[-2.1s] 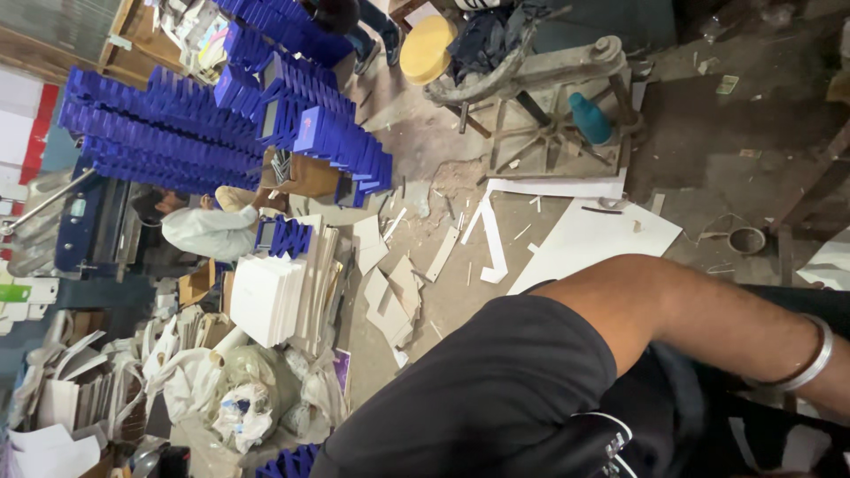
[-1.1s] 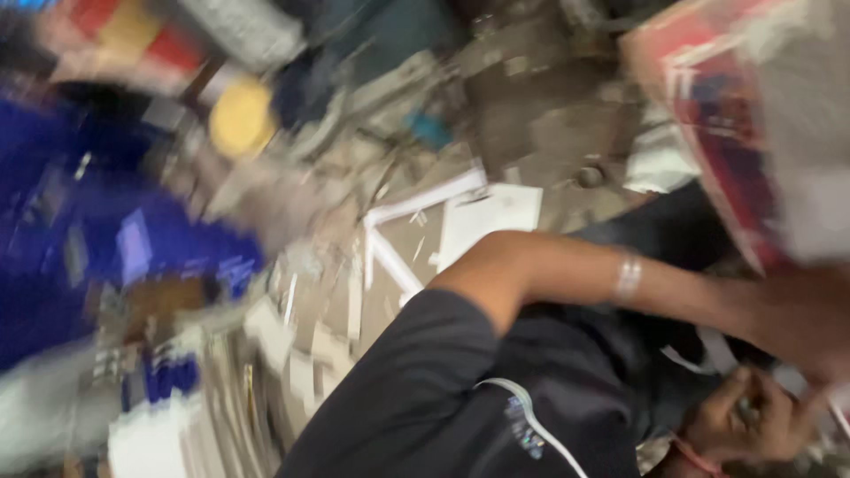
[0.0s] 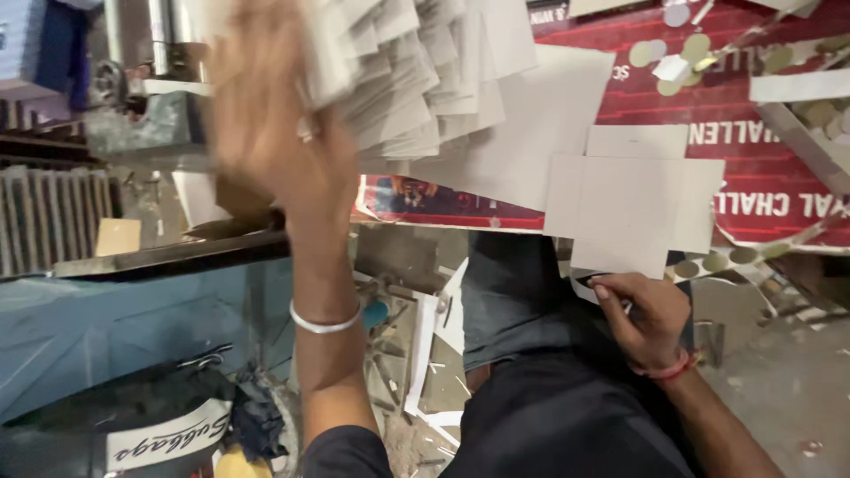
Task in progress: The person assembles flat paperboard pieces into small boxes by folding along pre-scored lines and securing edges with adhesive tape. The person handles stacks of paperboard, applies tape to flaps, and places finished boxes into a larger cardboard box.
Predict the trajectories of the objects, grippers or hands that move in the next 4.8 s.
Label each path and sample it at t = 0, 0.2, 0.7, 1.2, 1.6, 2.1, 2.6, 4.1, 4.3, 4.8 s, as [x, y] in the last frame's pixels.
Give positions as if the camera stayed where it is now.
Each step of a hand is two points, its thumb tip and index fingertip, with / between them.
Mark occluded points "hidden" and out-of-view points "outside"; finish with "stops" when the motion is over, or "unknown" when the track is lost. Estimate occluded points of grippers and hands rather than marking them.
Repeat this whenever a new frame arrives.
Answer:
cross-shaped paperboard blank with gold dot: [272, 40] [297, 14] [460, 103] [654, 220] [211, 57] [339, 38] stops
cross-shaped grey paperboard blank: hidden hidden hidden [581, 161] [586, 188] stops
strip of round gold stickers: [711, 263] [706, 259] [713, 261] [762, 255] [739, 259] [746, 264] [718, 271] [710, 270] [709, 273] [737, 274]
left hand: [351, 78]/[338, 17] [365, 72]/outside [453, 196]/[473, 182] [608, 276]/[600, 281] [367, 144]/[320, 87] [654, 342]/[645, 307] [631, 313]/[625, 303] [607, 304]/[600, 301] [600, 309]/[597, 310] [557, 180]/[551, 184]
right hand: [599, 281]/[599, 279] [597, 274]/[597, 272] [599, 277]/[599, 272] [608, 296]/[615, 286] [603, 281]/[604, 275] [689, 316]/[661, 278] [622, 330]/[627, 305] [612, 308]/[611, 288] [615, 303]/[617, 294] [629, 305]/[630, 297]

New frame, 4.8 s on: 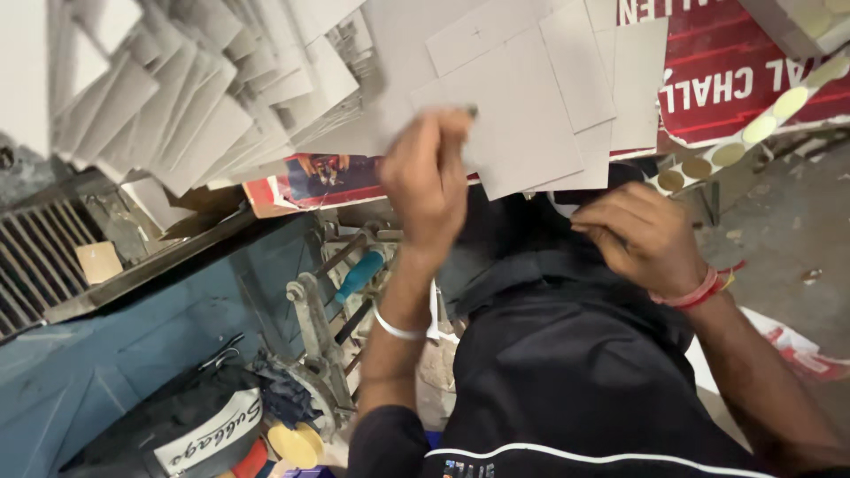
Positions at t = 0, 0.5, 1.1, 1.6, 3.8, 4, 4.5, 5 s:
strip of round gold stickers: [697, 167] [699, 161] [702, 170] [705, 173] [706, 167] [709, 166] [672, 159] [671, 153]
round gold sticker: [471, 112] [487, 32] hidden hidden hidden hidden [452, 58] [441, 53]
left hand: [460, 118]/[459, 123] [492, 12]/[462, 23] [513, 19]/outside [476, 27]/[470, 14] unknown
right hand: [586, 225]/[583, 220] [584, 212]/[582, 207] [588, 220]/[591, 220] [588, 225]/[594, 221] [589, 216]/[595, 211] [587, 217]/[593, 211] [542, 210]/[556, 169] [539, 194]/[554, 148]

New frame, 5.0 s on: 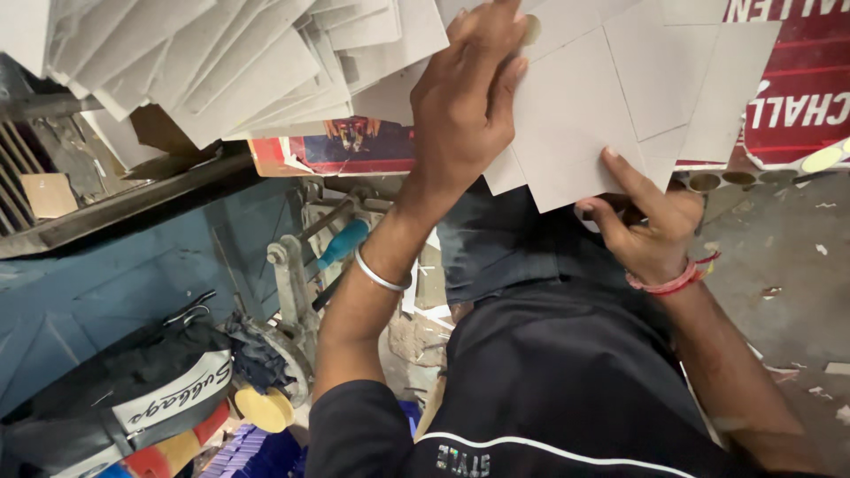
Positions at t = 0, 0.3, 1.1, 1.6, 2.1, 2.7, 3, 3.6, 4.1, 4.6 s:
cross-shaped grey paperboard blank: [574, 100] [572, 98] [566, 92] [568, 96] [567, 107] [564, 121] [564, 122] [571, 119] [574, 118] [566, 118]
strip of round gold stickers: [734, 178] hidden hidden [712, 176] [706, 181] stops
round gold sticker: [527, 29] [527, 28] [527, 24] hidden hidden hidden hidden [527, 71] [531, 70] [523, 72]
left hand: [525, 56]/outside [520, 53]/outside [531, 71]/[517, 5] [541, 61]/[547, 0] [545, 71]/[554, 7] [550, 78]/[543, 22] [534, 96]/[550, 44] [512, 79]/[526, 54] [529, 88]/[538, 57] [499, 89]/[485, 67]
right hand: [578, 197]/[607, 152] [593, 183]/[605, 151] [585, 189]/[611, 152] [578, 190]/[609, 149] [582, 201]/[609, 162] [585, 207]/[609, 171] stops

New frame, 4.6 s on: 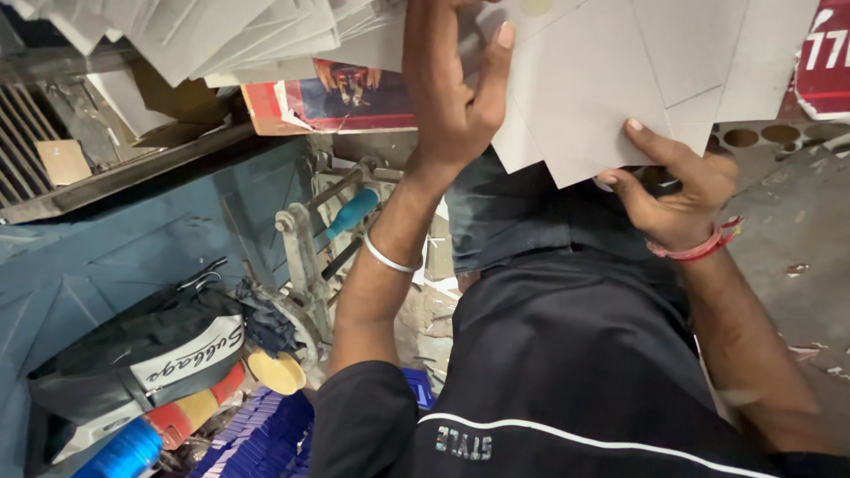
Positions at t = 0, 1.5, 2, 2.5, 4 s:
cross-shaped grey paperboard blank: [584, 64] [591, 64] [595, 69] [599, 69] [683, 212]
strip of round gold stickers: [741, 137] [746, 135] [742, 135] [743, 134] [834, 140]
left hand: [507, 26]/outside [558, 8]/outside [548, 13]/outside [550, 30]/outside [570, 219]/[602, 202]
right hand: [607, 173]/[634, 128] [598, 175]/[629, 131] [595, 175]/[630, 130] [599, 175]/[632, 131] [679, 160]/[749, 110]

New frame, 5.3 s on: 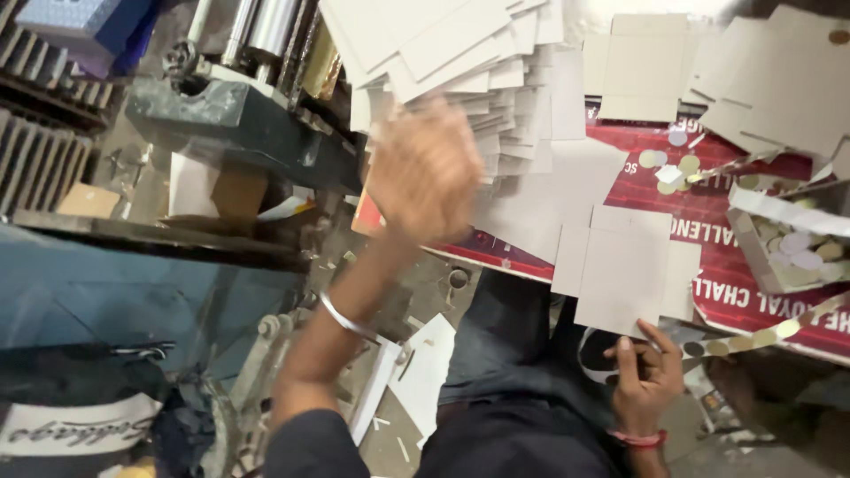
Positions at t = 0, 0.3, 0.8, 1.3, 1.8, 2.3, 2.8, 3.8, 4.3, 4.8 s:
strip of round gold stickers: [724, 345] [729, 338] [700, 321] [720, 311] [723, 314] [719, 323] [730, 314] [734, 346] stops
round gold sticker: hidden hidden hidden [637, 348] [633, 352] [629, 356] [626, 326] [620, 269] [649, 233] [650, 234]
left hand: [485, 156]/[477, 151] [623, 381]/[627, 358] [599, 345]/[600, 327] [616, 346]/[614, 320] [624, 355]/[625, 337] [621, 351]/[622, 343] [625, 349]/[619, 342] [612, 271]/[612, 266] [635, 228]/[644, 226] [643, 227]/[633, 224]
right hand: [626, 338]/[645, 320] [651, 358]/[663, 336] [606, 350]/[616, 335] [621, 346]/[637, 329] [657, 349]/[643, 334] [615, 355]/[631, 339] [626, 355]/[632, 338] [641, 345]/[650, 346] [633, 343]/[644, 343] [633, 340]/[646, 341]

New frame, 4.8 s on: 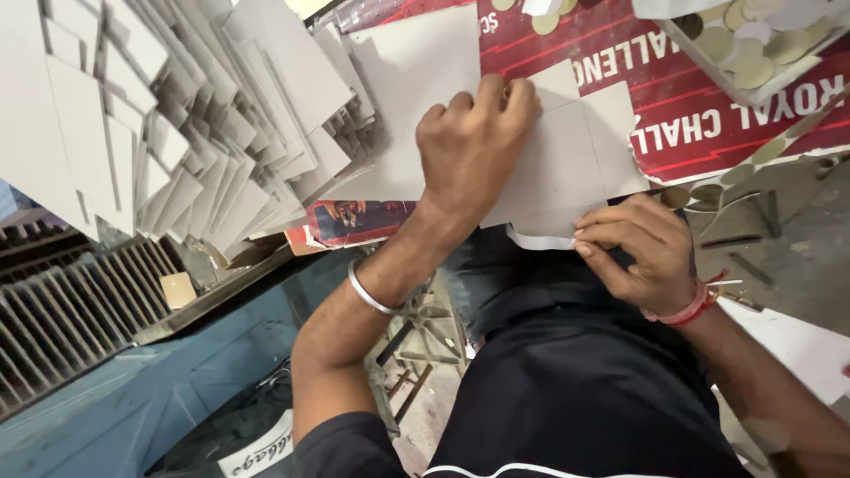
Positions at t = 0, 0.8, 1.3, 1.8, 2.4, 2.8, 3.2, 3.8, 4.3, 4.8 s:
cross-shaped grey paperboard blank: [547, 153] [547, 153] [547, 153] [547, 153] [547, 153] [547, 153] [547, 153] [547, 153] [544, 167] [538, 201]
strip of round gold stickers: [707, 189] [706, 194] [702, 193] [699, 193] [699, 193] [697, 194] [698, 193] [699, 194] [735, 193] [711, 211]
round gold sticker: [530, 106] [533, 109] [523, 112] [513, 114] [515, 117] [519, 116] [521, 113] [510, 113] [510, 136] [506, 172]
left hand: [525, 92]/[508, 100] [535, 111]/[524, 72] [529, 119]/[508, 74] [495, 119]/[504, 99] [504, 114]/[505, 105] [512, 111]/[514, 99] [514, 109]/[518, 98] [521, 120]/[506, 109] [485, 153]/[462, 126] [511, 236]/[547, 230]
right hand: [576, 239]/[586, 238] [578, 238]/[588, 237] [577, 236]/[584, 235] [578, 233]/[585, 234] [577, 234]/[585, 233] [577, 235]/[585, 236] [578, 235]/[588, 234] [582, 232]/[588, 233] [610, 238]/[615, 234] [592, 274]/[598, 269]

